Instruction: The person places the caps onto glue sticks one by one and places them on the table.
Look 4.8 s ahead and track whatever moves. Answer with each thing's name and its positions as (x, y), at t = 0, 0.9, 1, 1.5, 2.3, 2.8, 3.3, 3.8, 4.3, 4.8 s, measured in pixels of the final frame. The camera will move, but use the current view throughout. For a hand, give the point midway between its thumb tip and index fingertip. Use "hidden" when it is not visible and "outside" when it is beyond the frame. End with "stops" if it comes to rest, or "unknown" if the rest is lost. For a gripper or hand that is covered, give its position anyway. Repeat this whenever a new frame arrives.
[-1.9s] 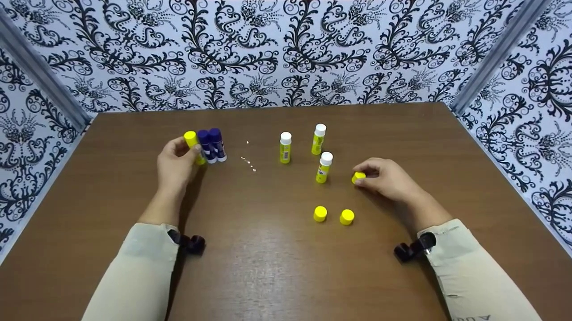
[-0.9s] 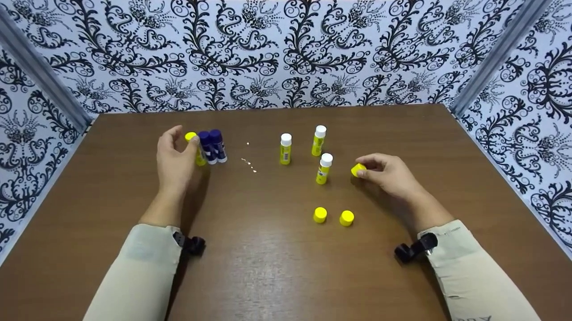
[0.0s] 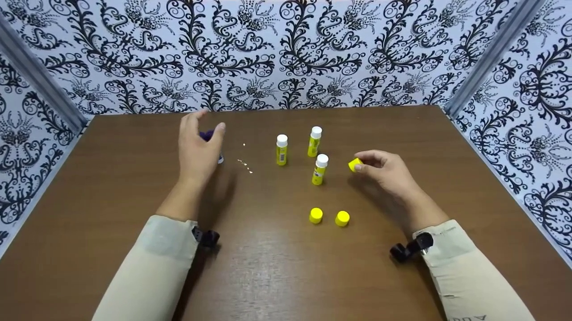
left hand: (217, 119) (266, 125) (269, 127) (279, 136) (287, 147) (286, 152) (287, 152) (287, 150) (286, 151) (282, 157)

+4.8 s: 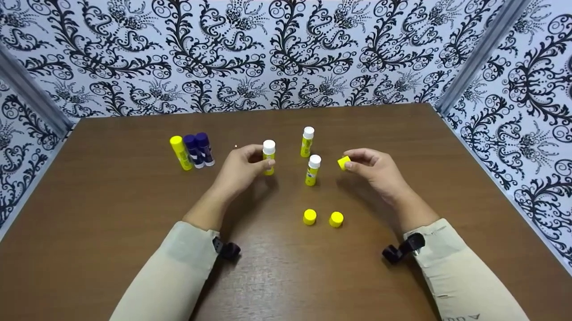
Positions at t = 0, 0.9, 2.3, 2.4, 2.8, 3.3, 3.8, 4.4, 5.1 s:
yellow glue stick: (269, 158) (272, 162) (283, 169) (284, 170) (289, 172) (297, 178) (301, 180) (302, 182) (301, 186)
yellow glue stick cap: (344, 162) (341, 161) (336, 161) (336, 161) (333, 163) (328, 166) (324, 168) (321, 173) (317, 179)
left hand: (274, 159) (278, 163) (291, 168) (292, 169) (297, 172) (306, 179) (310, 184) (309, 186) (310, 189)
right hand: (346, 162) (343, 161) (338, 160) (338, 160) (335, 162) (331, 167) (327, 170) (323, 174) (319, 179)

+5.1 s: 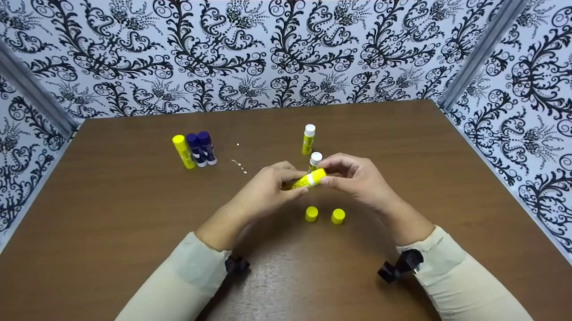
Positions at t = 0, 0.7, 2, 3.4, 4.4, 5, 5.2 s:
yellow glue stick: (302, 183) (302, 184) (302, 181) (240, 160) (197, 150) (174, 147) (168, 147)
yellow glue stick cap: (318, 176) (316, 178) (317, 176) (251, 147) (195, 131) (168, 129) (162, 129)
left hand: (312, 186) (312, 188) (313, 185) (249, 160) (199, 144) (176, 141) (171, 142)

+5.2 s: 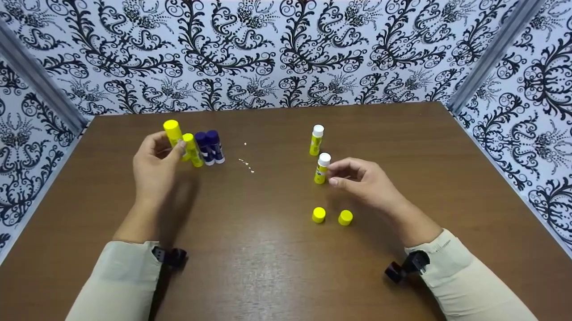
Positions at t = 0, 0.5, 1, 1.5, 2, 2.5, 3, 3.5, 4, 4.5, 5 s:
yellow glue stick: (178, 145) (173, 149) (173, 152) (177, 154) (181, 155) stops
yellow glue stick cap: (172, 128) (164, 133) (165, 138) (171, 139) (174, 142) stops
left hand: (180, 140) (174, 144) (173, 147) (179, 150) (180, 153) (182, 154) (183, 153) (183, 152) (180, 151) (172, 148) (171, 143)
right hand: (331, 179) (333, 188) (335, 199) (338, 213) (340, 221) (341, 223) (341, 224) (342, 225) (342, 224) (342, 220) (341, 216)

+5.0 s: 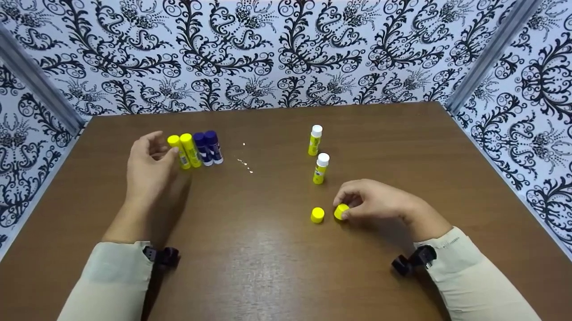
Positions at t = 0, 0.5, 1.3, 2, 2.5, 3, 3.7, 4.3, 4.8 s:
yellow glue stick cap: (341, 211) (340, 209) (338, 205) (339, 194) (343, 180) (346, 172) (350, 166) stops
left hand: (169, 143) (186, 142) (229, 137) (258, 137) (276, 139) (290, 142) (316, 151) (328, 165) (329, 170)
right hand: (340, 216) (339, 213) (336, 209) (340, 197) (343, 181) (348, 172) (351, 166) stops

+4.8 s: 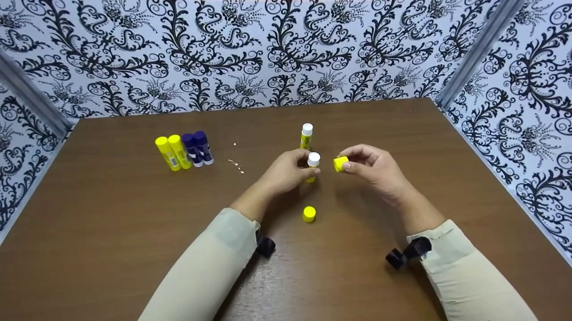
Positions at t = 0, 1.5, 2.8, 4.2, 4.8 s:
yellow glue stick: (312, 169) (297, 163) (295, 174) stops
yellow glue stick cap: (341, 163) (332, 154) (325, 157) (316, 165) (315, 168)
left hand: (320, 169) (306, 159) (308, 171) (312, 177) (312, 176)
right hand: (342, 163) (334, 153) (328, 157) (319, 166) (316, 168)

